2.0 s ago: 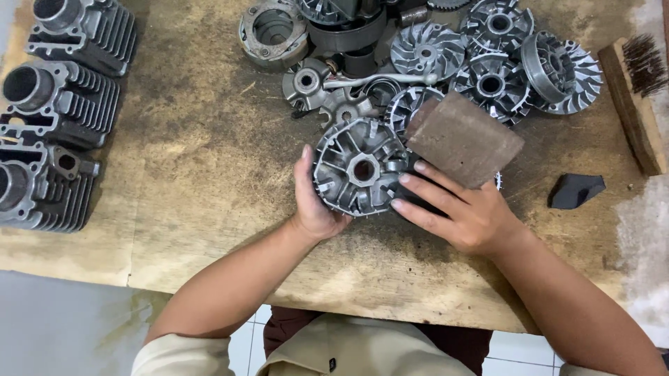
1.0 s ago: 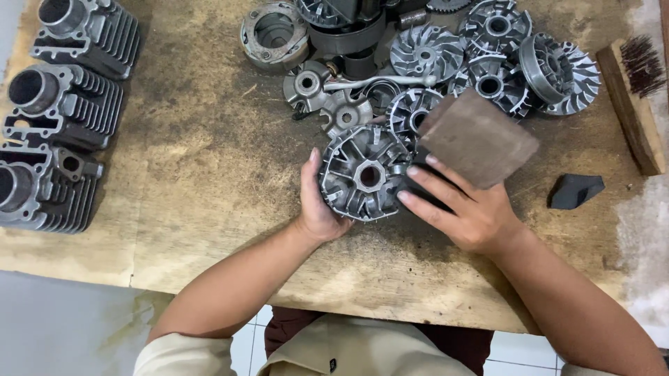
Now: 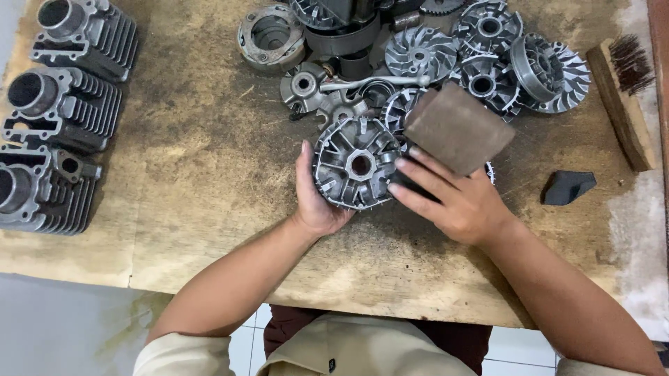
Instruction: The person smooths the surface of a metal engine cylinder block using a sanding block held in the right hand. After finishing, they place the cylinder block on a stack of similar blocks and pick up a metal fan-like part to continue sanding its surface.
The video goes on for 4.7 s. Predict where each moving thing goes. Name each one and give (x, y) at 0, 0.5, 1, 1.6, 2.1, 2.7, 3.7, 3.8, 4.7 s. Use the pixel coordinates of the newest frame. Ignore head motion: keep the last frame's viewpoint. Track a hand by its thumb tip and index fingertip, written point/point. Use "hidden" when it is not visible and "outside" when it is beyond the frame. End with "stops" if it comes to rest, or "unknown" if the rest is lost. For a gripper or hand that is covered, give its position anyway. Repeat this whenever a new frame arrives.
curled brown and black sandpaper sheet: (452, 140) (444, 140) (441, 134) (437, 138) (437, 144) (440, 141) (441, 152) (454, 149) (488, 124)
right hand: (417, 206)/(388, 187) (424, 207)/(388, 193) (417, 203)/(385, 186) (408, 204)/(382, 187) (409, 218)/(381, 203) (412, 226)/(384, 207) (409, 220)/(384, 204) (416, 214)/(391, 195) (441, 187)/(410, 172)

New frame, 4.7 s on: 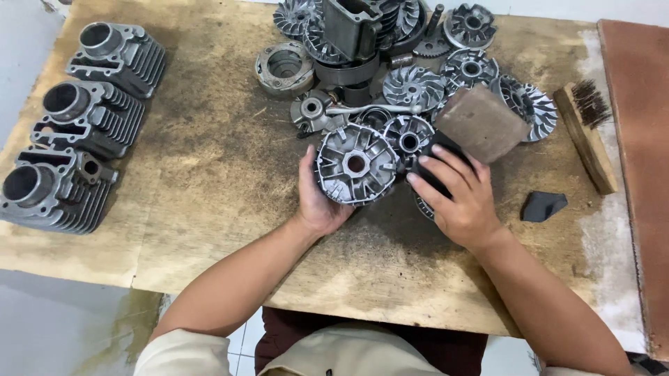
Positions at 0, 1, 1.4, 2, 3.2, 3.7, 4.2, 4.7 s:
curled brown and black sandpaper sheet: (470, 135) (421, 171) (416, 172) (410, 164) (455, 144) (419, 168) (467, 151) (443, 160)
left hand: (308, 144)/(346, 132) (316, 154)/(352, 143) (318, 149)/(355, 140) (314, 147)/(350, 138) (305, 142)/(356, 134) (312, 141)/(354, 130) (322, 145)/(360, 137) (320, 143)/(361, 133)
right hand: (433, 189)/(405, 176) (405, 220)/(373, 211) (400, 222)/(371, 215) (393, 210)/(363, 204) (425, 206)/(394, 189) (393, 222)/(365, 212) (424, 194)/(397, 182) (410, 209)/(380, 199)

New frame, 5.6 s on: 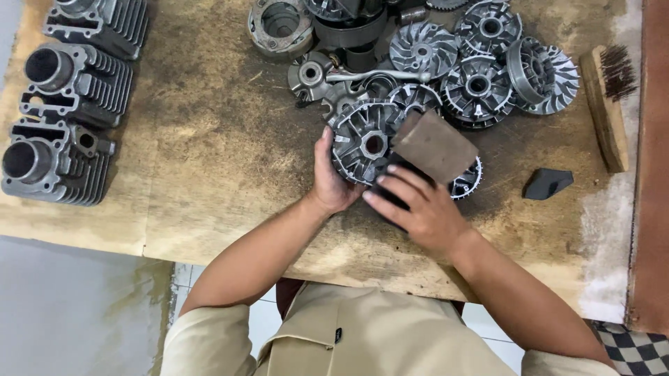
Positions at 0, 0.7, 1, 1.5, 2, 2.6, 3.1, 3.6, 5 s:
curled brown and black sandpaper sheet: (428, 156) (473, 138) (452, 150) (421, 160) (427, 160) (443, 143) (416, 137) (405, 157) (459, 122)
left hand: (321, 125)/(361, 113) (327, 128)/(365, 116) (327, 126)/(367, 113) (325, 126)/(368, 116) (330, 133)/(370, 125) (333, 128)/(373, 119) (318, 130)/(356, 119) (315, 134)/(347, 126) (328, 131)/(367, 120)
right hand: (395, 208)/(365, 195) (412, 189)/(393, 173) (395, 206)/(380, 192) (386, 227)/(363, 210) (392, 223)/(366, 197) (404, 194)/(381, 183) (383, 198)/(354, 188) (375, 227)/(346, 208) (401, 175)/(379, 161)

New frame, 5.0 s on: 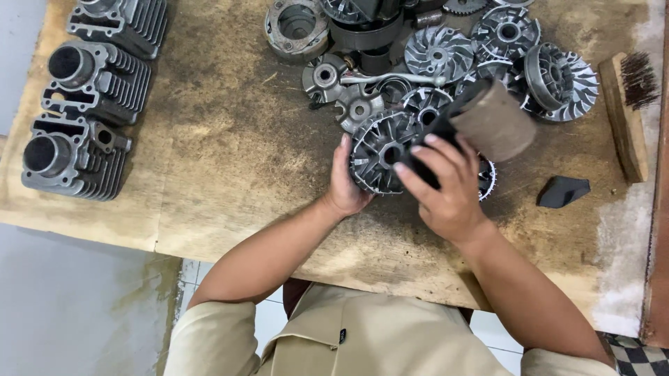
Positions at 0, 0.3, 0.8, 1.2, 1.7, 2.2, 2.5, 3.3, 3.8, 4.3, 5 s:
curled brown and black sandpaper sheet: (479, 127) (446, 140) (461, 135) (454, 142) (469, 132) (461, 147) (468, 140) (458, 149) (476, 138) (471, 142) (464, 147)
left hand: (342, 132)/(382, 121) (342, 139)/(381, 128) (354, 154)/(393, 143) (358, 148)/(400, 138) (363, 157)/(397, 146) (364, 159)/(399, 147) (361, 155)/(396, 143) (358, 153)/(393, 143) (355, 149)/(393, 139) stops
right hand: (416, 180)/(394, 165) (398, 186)/(372, 177) (402, 180)/(383, 166) (397, 195)/(378, 183) (413, 179)/(390, 163) (402, 204)/(380, 180) (405, 188)/(386, 172) (406, 197)/(378, 183) (418, 184)/(389, 164) (418, 183)/(388, 171) (408, 190)/(383, 173)

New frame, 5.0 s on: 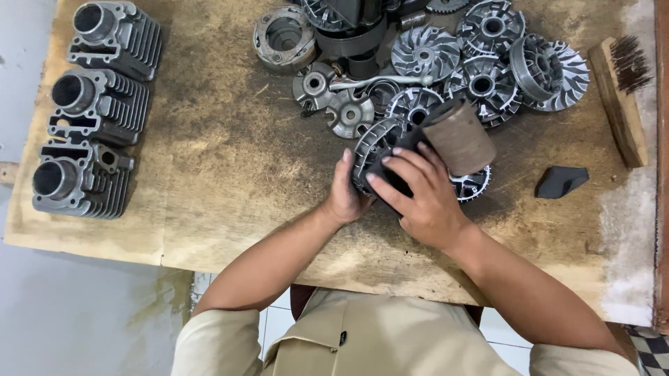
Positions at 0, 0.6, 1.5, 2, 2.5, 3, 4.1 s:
round ribbed metal pulley: (388, 158) (386, 156) (387, 157) (386, 155) (384, 156) (385, 158) (374, 148)
curled brown and black sandpaper sheet: (446, 144) (451, 137) (461, 134) (444, 142) (459, 132) (470, 129) (475, 127)
left hand: (345, 150)/(384, 139) (349, 155)/(385, 141) (344, 156)/(381, 143) (346, 150)/(384, 139) (342, 151)/(378, 137) (346, 152)/(382, 137) (320, 127)/(368, 115)
right hand: (395, 191)/(369, 175) (396, 182)/(372, 165) (401, 176)/(380, 158) (393, 185)/(365, 172) (407, 174)/(379, 155) (415, 162)/(395, 139) (422, 163)/(398, 142)

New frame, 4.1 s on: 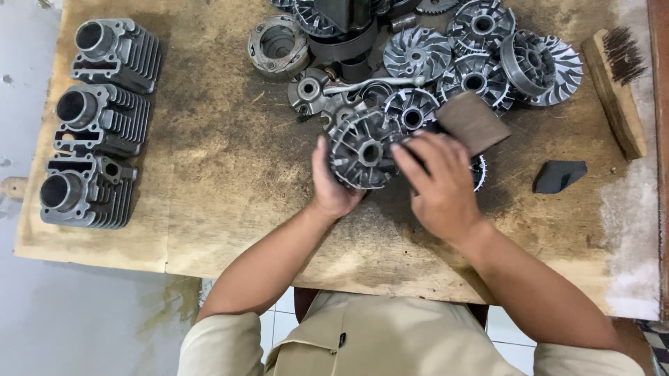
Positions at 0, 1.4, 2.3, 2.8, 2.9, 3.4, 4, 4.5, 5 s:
round ribbed metal pulley: (368, 151) (367, 143) (369, 141) (371, 136) (375, 138) (377, 136) (374, 142) (379, 142) (380, 142)
curled brown and black sandpaper sheet: (464, 127) (429, 131) (461, 119) (430, 132) (433, 133) (423, 136) (465, 111) (451, 122) (452, 120)
left hand: (315, 133)/(362, 120) (313, 124)/(357, 108) (317, 120)/(363, 104) (314, 120)/(361, 98) (316, 120)/(362, 99) (319, 117)/(364, 101) (315, 117)/(365, 103) (326, 117)/(372, 107) (322, 116)/(376, 102)
right hand: (415, 165)/(391, 145) (406, 185)/(370, 175) (416, 179)/(390, 165) (403, 187)/(368, 177) (407, 188)/(368, 177) (415, 190)/(374, 186) (430, 169)/(400, 163) (423, 180)/(391, 174) (430, 175)/(391, 170)

